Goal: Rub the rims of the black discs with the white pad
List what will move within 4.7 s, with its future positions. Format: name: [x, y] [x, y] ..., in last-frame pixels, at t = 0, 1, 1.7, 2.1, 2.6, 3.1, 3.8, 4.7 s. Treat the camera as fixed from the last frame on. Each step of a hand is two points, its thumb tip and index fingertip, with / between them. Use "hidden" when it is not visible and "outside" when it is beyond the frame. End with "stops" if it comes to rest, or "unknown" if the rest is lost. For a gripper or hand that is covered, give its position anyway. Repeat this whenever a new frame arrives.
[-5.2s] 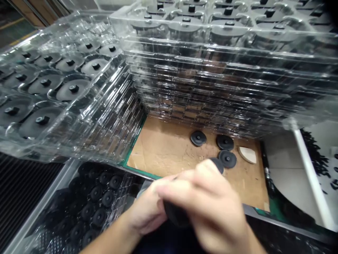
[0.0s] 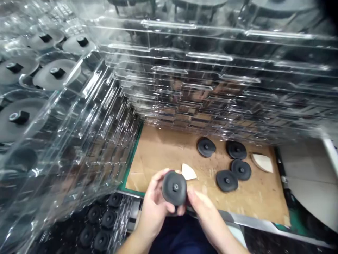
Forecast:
black disc with center stud: [174, 188] [170, 188] [180, 206] [187, 219] [160, 194] [163, 194] [190, 225] [206, 220]
white wedge-shaped pad: [188, 172] [171, 208] [193, 215] [165, 248] [186, 179] [192, 174] [188, 194] [234, 225]
left hand: [173, 210]/[167, 172] [176, 198]/[173, 170] unknown
right hand: [189, 186]/[177, 201] [170, 206]/[157, 197] [203, 247]/[173, 235] outside/[165, 248] [189, 183]/[185, 170] [187, 181]/[183, 167] [202, 232]/[184, 219] [245, 246]/[223, 235]

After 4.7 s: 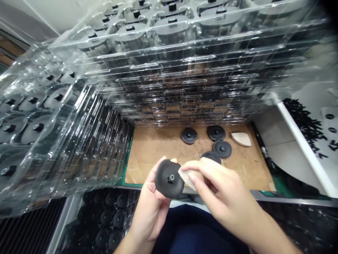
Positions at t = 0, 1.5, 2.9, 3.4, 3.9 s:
black disc with center stud: [170, 179] [145, 174] [160, 185] [154, 181] [151, 179]
white wedge-shaped pad: [187, 178] [159, 184] [170, 165] [178, 183] [169, 193]
left hand: [174, 185]/[164, 160] [140, 185]/[142, 162] [140, 189]/[164, 163] [142, 191]/[153, 161] [150, 188]/[145, 163]
right hand: [188, 185]/[175, 182] [162, 188]/[150, 180] [182, 180]/[163, 182] [183, 185]/[163, 183] [177, 194]/[160, 185]

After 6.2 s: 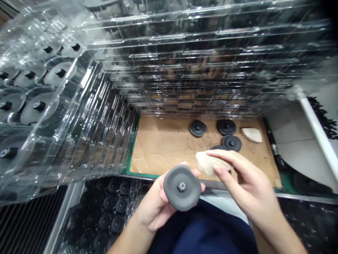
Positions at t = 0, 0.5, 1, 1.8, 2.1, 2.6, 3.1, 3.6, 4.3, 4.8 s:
black disc with center stud: [182, 188] [174, 189] [167, 191] [161, 173] [163, 179] [155, 182] [155, 184] [155, 185] [175, 183] [178, 214]
white wedge-shaped pad: [210, 163] [176, 174] [149, 171] [162, 190] [166, 194] [176, 151] hidden hidden [175, 159] [175, 159]
right hand: [206, 172]/[195, 163] [191, 180]/[169, 184] [176, 170]/[155, 168] [158, 184]/[145, 179] [172, 194]/[156, 189] [182, 159]/[162, 153] [165, 182]/[146, 194] [178, 164]/[172, 162] [192, 174]/[188, 168] [187, 227]/[189, 220]

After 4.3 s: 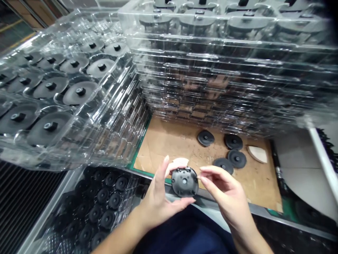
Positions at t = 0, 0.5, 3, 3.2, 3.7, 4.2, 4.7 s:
black disc with center stud: [185, 182] [186, 211] hidden hidden hidden hidden hidden
black disc with center stud: hidden hidden hidden [317, 116] [313, 216] [192, 178] [154, 160]
left hand: [190, 201]/[164, 158] [192, 240]/[171, 157] [160, 149]/[158, 140] [163, 148]/[160, 141] [293, 189]/[287, 191] [179, 165]/[202, 173] [145, 159]/[156, 151]
right hand: [199, 178]/[195, 172] [196, 224]/[197, 218] [292, 113]/[298, 108] [308, 117]/[318, 109] [308, 232]/outside [211, 218]/[198, 176] [177, 167]/[174, 162]

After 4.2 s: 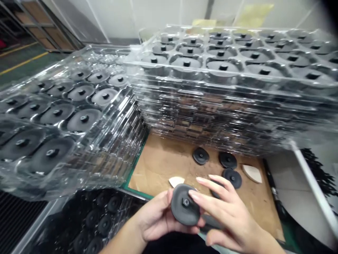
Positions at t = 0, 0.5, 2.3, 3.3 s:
black disc with center stud: [186, 205] [150, 182] [183, 219] hidden
white wedge-shaped pad: [176, 181] [172, 186] hidden [159, 208]
left hand: [173, 191]/[196, 199] [141, 182]/[152, 172] [180, 221]/[189, 190] unknown
right hand: [206, 252]/[192, 202] [174, 187]/[171, 182] [194, 205]/[173, 200] [175, 214]/[162, 204]

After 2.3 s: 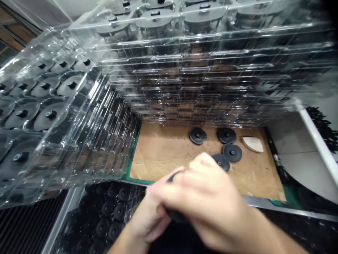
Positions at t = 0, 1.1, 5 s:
black disc with center stud: [176, 201] hidden [170, 214]
right hand: [179, 187]/[160, 185] [163, 198]/[149, 191] [172, 184]/[155, 187]

